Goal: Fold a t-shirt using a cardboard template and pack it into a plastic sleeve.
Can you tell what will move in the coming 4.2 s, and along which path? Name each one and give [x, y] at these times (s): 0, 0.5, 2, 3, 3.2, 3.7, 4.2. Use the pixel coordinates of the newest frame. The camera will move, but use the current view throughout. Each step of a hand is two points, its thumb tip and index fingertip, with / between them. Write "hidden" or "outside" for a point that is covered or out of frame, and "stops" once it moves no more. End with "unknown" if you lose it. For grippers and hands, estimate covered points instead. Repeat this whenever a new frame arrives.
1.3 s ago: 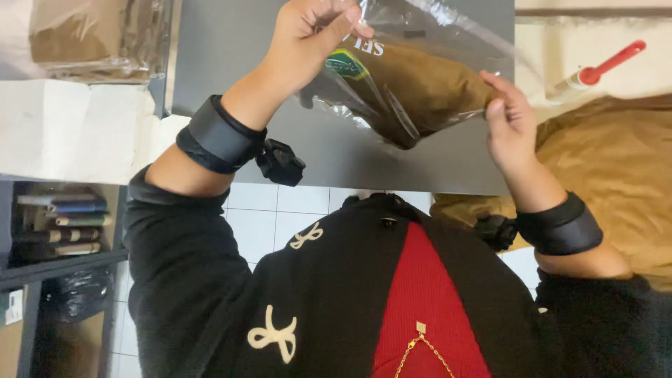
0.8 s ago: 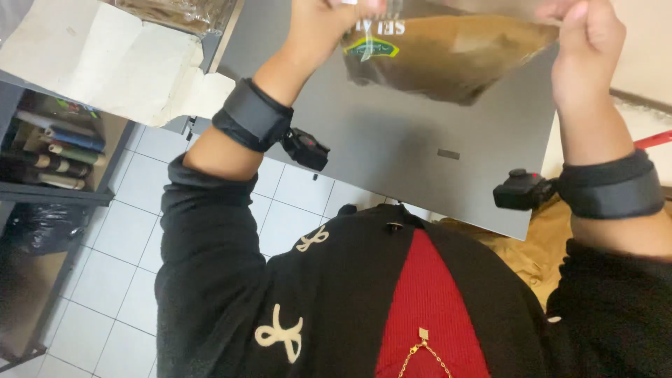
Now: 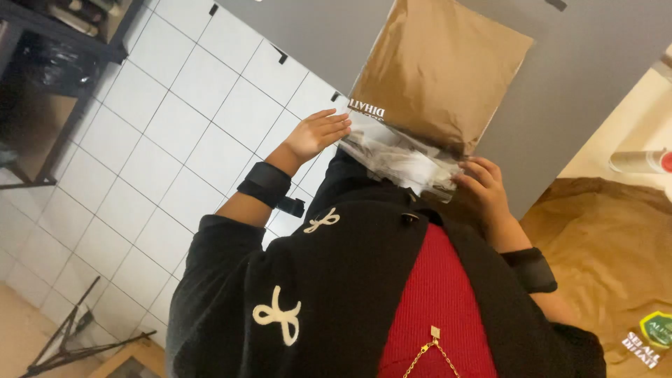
brown t-shirt in clear plastic sleeve: [436, 82] [440, 81] [443, 72] [471, 27] outside outside outside
left hand: [337, 134]/[348, 128] [345, 128]/[364, 124] [368, 102]/[361, 108] [259, 105]/[264, 112] [247, 138]/[252, 141] [210, 129]/[216, 131] [212, 118]/[217, 122]
right hand: [457, 183]/[458, 176] [472, 178]/[471, 175] [474, 130]/[484, 119] [484, 13]/outside outside outside outside

